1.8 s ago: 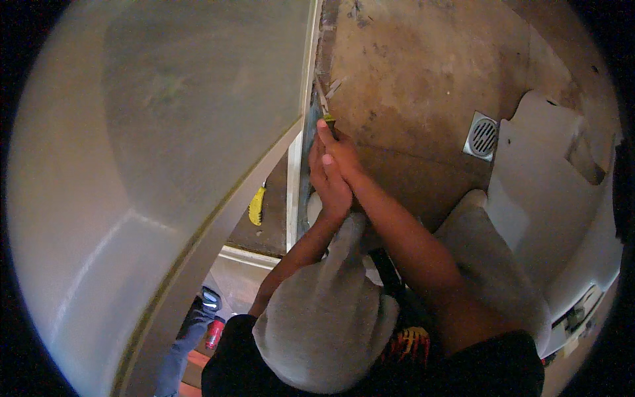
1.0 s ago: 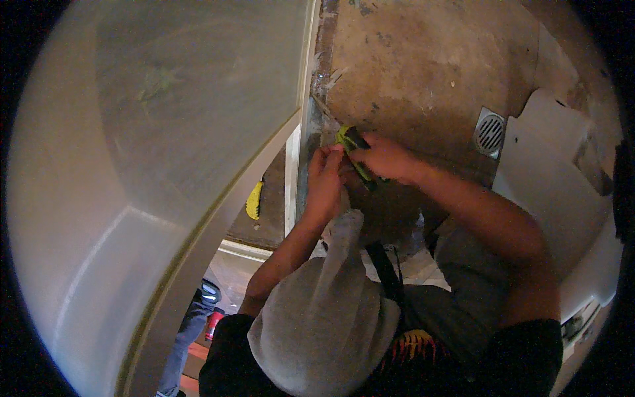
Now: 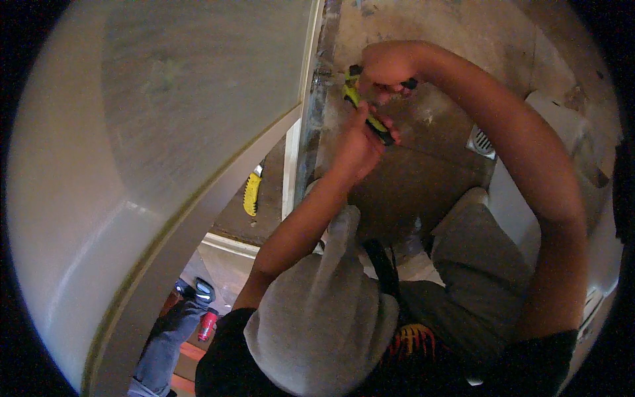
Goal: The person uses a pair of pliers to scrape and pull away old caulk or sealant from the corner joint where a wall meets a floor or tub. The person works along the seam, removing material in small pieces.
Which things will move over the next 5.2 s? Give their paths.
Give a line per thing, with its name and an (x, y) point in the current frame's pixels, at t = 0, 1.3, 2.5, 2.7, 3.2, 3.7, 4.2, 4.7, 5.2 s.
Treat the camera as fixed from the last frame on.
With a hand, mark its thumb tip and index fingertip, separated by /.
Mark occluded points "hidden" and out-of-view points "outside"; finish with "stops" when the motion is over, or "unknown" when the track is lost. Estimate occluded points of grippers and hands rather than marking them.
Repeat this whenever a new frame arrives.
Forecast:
green and black needle-nose pliers: (356, 85) (349, 68) (346, 87) (343, 90) (354, 96) (349, 110) (395, 85) (434, 34) (376, 17)
strip of old caulk: hidden hidden hidden hidden hidden (312, 81) (404, 39) (442, 4) (452, 7)
left hand: (360, 100)/(376, 108) (331, 58)/(353, 58) (331, 64)/(357, 62) (332, 62)/(354, 64) (338, 71)/(360, 74) (358, 99)/(362, 106) (403, 106)/(390, 102) (428, 150)/(423, 122) (492, 299)/(494, 286)
right hand: (364, 90)/(384, 96) (340, 52)/(350, 42) (370, 107)/(349, 67) (370, 113)/(344, 70) (378, 124)/(360, 79) (357, 153)/(370, 115) (375, 122)/(386, 107) (433, 45)/(431, 45) (403, 4)/(402, 5)

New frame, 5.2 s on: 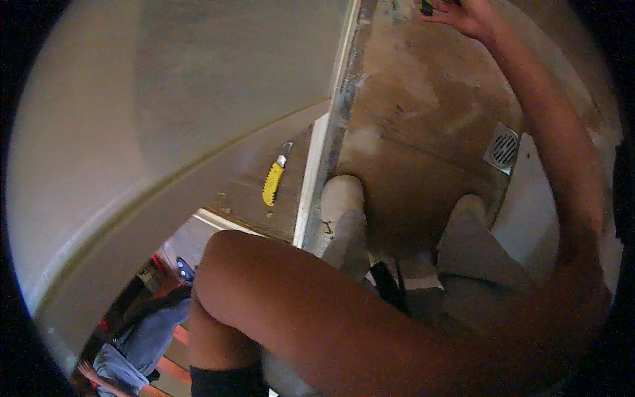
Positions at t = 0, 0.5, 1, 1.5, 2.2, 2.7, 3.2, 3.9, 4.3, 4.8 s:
green and black needle-nose pliers: (426, 6) (465, 23) (407, 61) (405, 22) (404, 20) (395, 50) (374, 70) (380, 153) (359, 186) (346, 212)
left hand: (544, 315)/(547, 300) (498, 143)/(488, 142) (412, 91)/(414, 106) (401, 31)/(424, 37) (405, 16)/(429, 12) (405, 49)/(404, 57) (375, 77)/(374, 90) (358, 185)/(345, 192) (357, 195)/(360, 198) (337, 220)/(339, 221)
right hand: outside (459, 65)/(456, 51) (420, 100)/(417, 93) (414, 47)/(418, 28) (414, 23)/(425, 15) (404, 75)/(414, 74) (366, 95)/(362, 103) (384, 177)/(380, 167) (364, 198)/(370, 195) (347, 210)/(358, 224)

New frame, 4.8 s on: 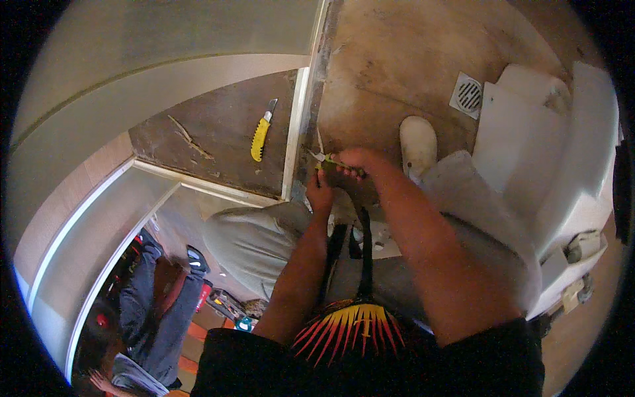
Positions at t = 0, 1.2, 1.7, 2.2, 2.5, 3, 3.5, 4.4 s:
green and black needle-nose pliers: (327, 161) (321, 138) (323, 124) (333, 95) (343, 28) (379, 59) (429, 14) hidden
left hand: (319, 169)/(321, 172) (321, 145)/(320, 154) (325, 131)/(325, 142) (337, 100)/(334, 114) (343, 35)/(337, 45) (371, 71)/(362, 77) (429, 149)/(418, 139) (340, 179)/(320, 186)
right hand: (328, 157)/(339, 170) (328, 141)/(327, 148) (328, 123)/(327, 135) (338, 92)/(339, 106) (350, 29)/(346, 48) (378, 56)/(373, 73) (429, 1)/(428, 20) (390, 64)/(390, 59)

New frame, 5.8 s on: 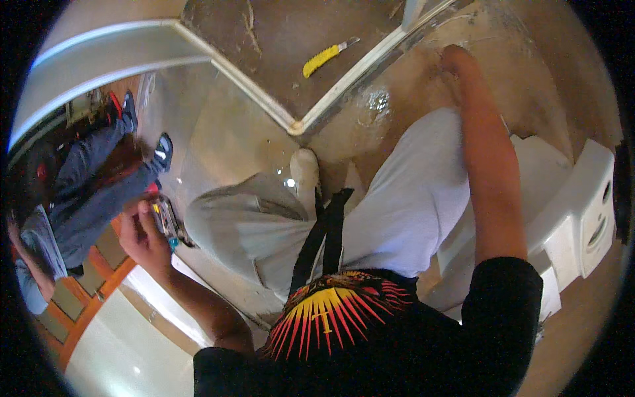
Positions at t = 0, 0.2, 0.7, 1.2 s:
green and black needle-nose pliers: hidden (427, 65) (338, 140) (314, 154)
left hand: (141, 206)/(147, 202) (119, 222)/(127, 213) (309, 138)/(309, 149) (305, 161)/(298, 158)
right hand: (440, 68)/(445, 68) (439, 61)/(443, 69) (347, 134)/(343, 147) (324, 152)/(318, 170)

